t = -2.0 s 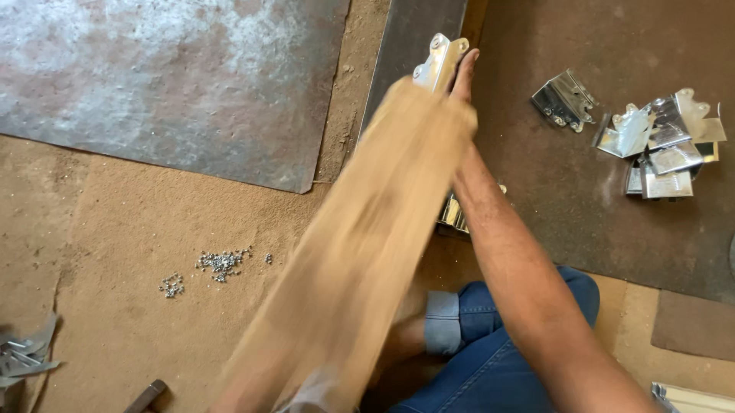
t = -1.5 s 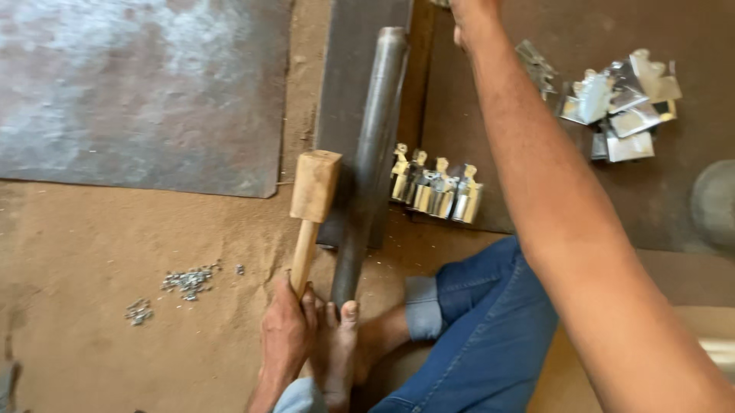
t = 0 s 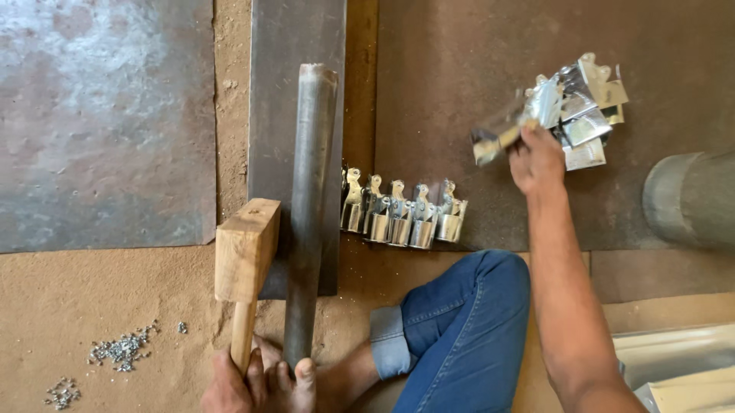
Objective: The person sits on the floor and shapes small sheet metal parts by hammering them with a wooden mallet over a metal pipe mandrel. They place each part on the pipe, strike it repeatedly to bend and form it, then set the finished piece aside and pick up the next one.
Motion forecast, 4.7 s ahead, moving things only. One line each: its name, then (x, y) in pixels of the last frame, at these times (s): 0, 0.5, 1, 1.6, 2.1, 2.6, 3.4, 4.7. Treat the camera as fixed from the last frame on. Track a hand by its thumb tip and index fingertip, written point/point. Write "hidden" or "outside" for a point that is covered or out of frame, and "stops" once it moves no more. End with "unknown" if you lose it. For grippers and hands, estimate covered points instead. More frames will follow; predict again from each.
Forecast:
wooden mallet: (246, 257) (249, 232) (256, 235) (255, 234) (257, 233) (252, 236) (223, 211) (239, 161)
shiny sheet metal part: (502, 138) (550, 211) (535, 223) (551, 219) (585, 232) (312, 140) (310, 135) (324, 149)
shiny sheet metal part: (496, 140) (542, 214) (529, 215) (537, 212) stops
left hand: (256, 353)/(237, 345) (262, 339)/(242, 332) (265, 341)/(250, 336) (266, 341)/(248, 332) (267, 340)/(251, 333) (265, 346)/(251, 332) (244, 340)/(240, 334) (249, 297)/(247, 301)
right hand: (526, 125)/(523, 114) (530, 216)/(542, 212) (535, 221)/(543, 216) (533, 227)/(543, 231) (559, 214)/(598, 200) (347, 124)/(345, 101) (316, 107)/(358, 89) (364, 88)/(307, 122)

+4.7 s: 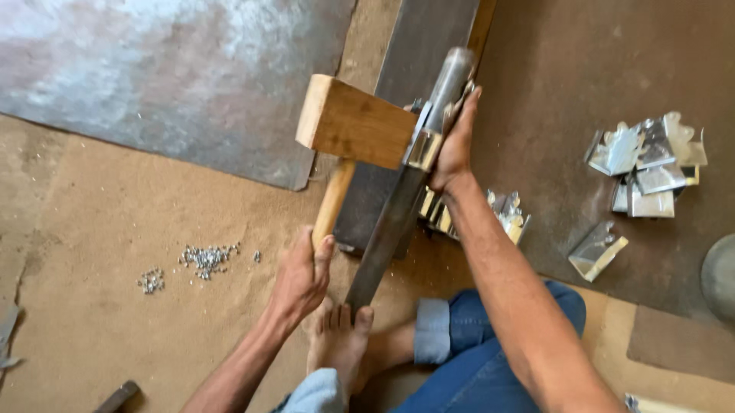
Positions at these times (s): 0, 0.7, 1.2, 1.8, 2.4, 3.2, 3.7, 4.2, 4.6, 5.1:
wooden mallet: (354, 128) (331, 183) (331, 212) (314, 163) (353, 94) (421, 162) (346, 178) (317, 208) (328, 187) (445, 163)
shiny sheet metal part: (431, 134) (432, 141) (422, 161) (412, 181) (415, 154) (419, 159) (421, 163) outside (447, 95) (450, 78)
left hand: (329, 245)/(322, 250) (319, 278)/(311, 275) (314, 310)/(300, 303) (327, 272)/(314, 261) (335, 226)/(331, 227) (350, 250)/(333, 249) (321, 281)/(312, 276) (305, 306)/(296, 299) (311, 298)/(303, 287) (359, 249)/(349, 232)
right hand: (481, 91)/(419, 110) (472, 123)/(429, 128) unknown

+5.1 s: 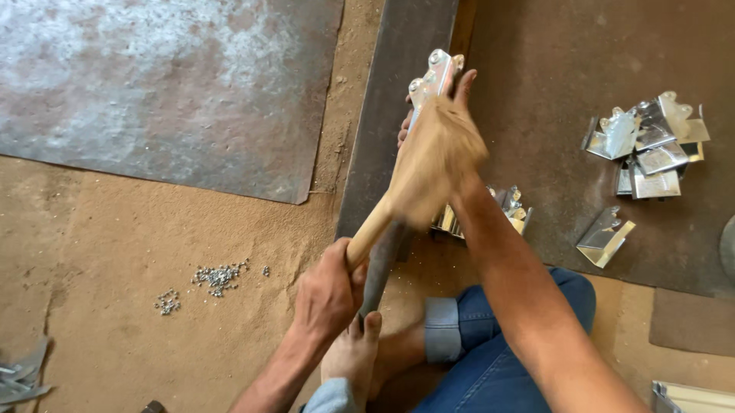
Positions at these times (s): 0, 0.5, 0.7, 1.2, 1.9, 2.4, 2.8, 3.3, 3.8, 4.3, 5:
wooden mallet: (434, 164) (343, 186) (335, 205) (317, 207) (327, 204) (468, 164) (331, 170) (268, 180) (336, 141) (366, 144) (321, 206)
shiny sheet metal part: (434, 83) (438, 57) (485, 50) (438, 155) (440, 165) stops
shiny sheet metal part: (605, 237) (605, 237) (605, 237) (605, 237) (559, 165) (415, 124) (414, 127) (418, 130) (426, 139) (430, 140) (466, 37)
left hand: (359, 254)/(348, 239) (328, 281)/(315, 281) (326, 299)/(312, 292) (321, 305)/(305, 289) (325, 302)/(311, 290) (361, 274)/(347, 258) (328, 282)/(320, 276) (314, 272)/(311, 260) (325, 254)/(327, 258) (342, 261)/(329, 261) (316, 308)/(299, 308)
right hand: (469, 81)/(420, 91) (465, 17)/(440, 29) (480, 38)/(510, 40) (448, 144)/(464, 130) (568, 204)/(563, 185) (446, 156)/(436, 152) (438, 95)/(433, 112) (458, 81)/(433, 97) (470, 88)/(411, 120) (470, 99)/(411, 114) outside

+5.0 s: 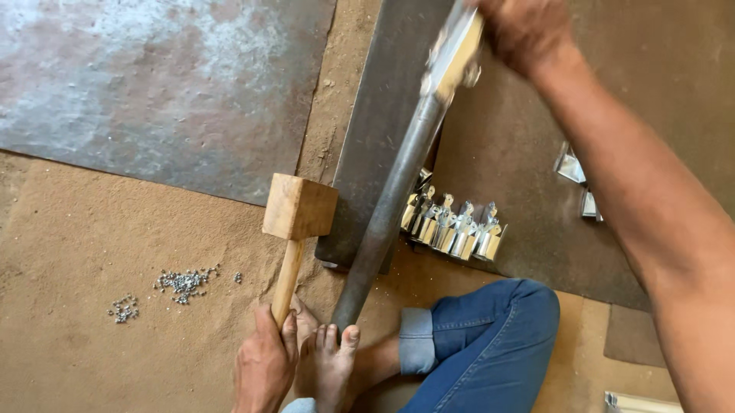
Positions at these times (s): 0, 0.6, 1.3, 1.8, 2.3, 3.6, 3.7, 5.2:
wooden mallet: (299, 211) (249, 183) (375, 137) (311, 176) (311, 210) (228, 175) (114, 177) (211, 223)
shiny sheet metal part: (452, 55) (395, 191) (400, 164) (395, 173) hidden (426, 79) (460, 63) (437, 211)
shiny sheet metal part: (570, 164) (570, 164) (570, 164) (570, 164) (570, 164) (570, 164) (570, 164) (588, 172)
left hand: (289, 317)/(270, 316) (312, 271)/(295, 260) (320, 239)/(310, 240) (300, 279)/(287, 271) (302, 313)/(288, 306) (299, 286)/(288, 266) (329, 309)/(324, 287) (271, 326)/(264, 323)
right hand: (482, 22)/(470, 11) (448, 106)/(421, 143) (427, 112)/(393, 126) (454, 137)/(411, 149) unknown

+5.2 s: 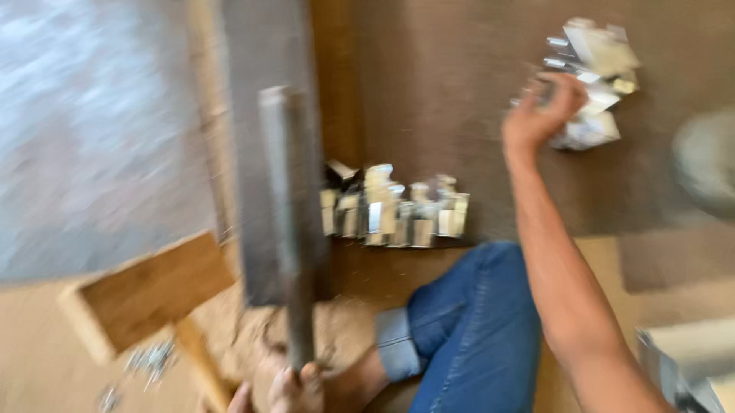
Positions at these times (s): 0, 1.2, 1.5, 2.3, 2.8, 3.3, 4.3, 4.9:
wooden mallet: (152, 298) (176, 180) (213, 179) (229, 260) (241, 196) (215, 267) (184, 120) (221, 122)
shiny sheet metal part: (544, 94) (314, 133) (317, 129) (327, 128) (337, 145) stops
left hand: (251, 375)/(243, 375) (230, 312)/(235, 306) (234, 301)/(250, 296) (250, 314)/(261, 310) (262, 317)/(256, 312) (257, 359)/(249, 357) (239, 257)/(232, 252) (249, 263)/(239, 256)
right hand: (528, 88)/(539, 80) (315, 87)/(316, 124) (321, 86)/(313, 113) (345, 94)/(289, 127) (354, 115)/(326, 132) unknown

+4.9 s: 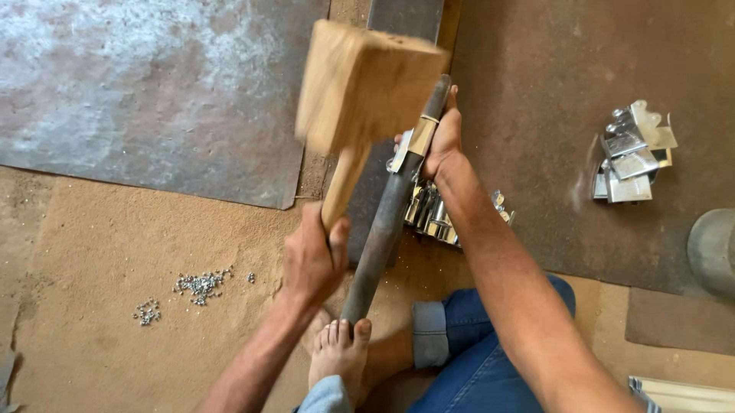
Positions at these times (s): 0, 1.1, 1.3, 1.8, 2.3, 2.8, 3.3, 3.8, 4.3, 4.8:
wooden mallet: (365, 92) (294, 199) (299, 198) (353, 206) (404, 226) (329, 220) (310, 226) (292, 231) (297, 219) (308, 215)
shiny sheet metal part: (415, 146) (443, 14) (443, 57) (421, 87) (416, 104) (463, 52) (423, 74) stops
shiny sheet metal part: (630, 159) (630, 159) (630, 159) (630, 159) (630, 159) (630, 159) (630, 159) (584, 192) (595, 203) (731, 265)
shiny sheet metal part: (627, 188) (627, 188) (627, 188) (627, 188) (627, 188) (627, 188) (627, 188) (581, 232) (585, 249) (601, 262)
shiny sheet metal part: (651, 126) (651, 126) (651, 126) (651, 126) (651, 126) (651, 126) (647, 129) (598, 155) stops
left hand: (343, 215)/(332, 208) (311, 292)/(295, 289) (314, 290)/(301, 290) (333, 281)/(324, 263) (343, 266)/(330, 254) (341, 316)/(305, 298) unknown
right hand: (457, 85)/(408, 98) (450, 20)/(456, 17) (436, 59)/(436, 60) (459, 84)/(402, 98) (458, 95)/(398, 120) (462, 44)/(480, 41) (607, 143)/(665, 129) (565, 220)/(581, 198) (570, 223)/(607, 208) (698, 294)/(733, 268)

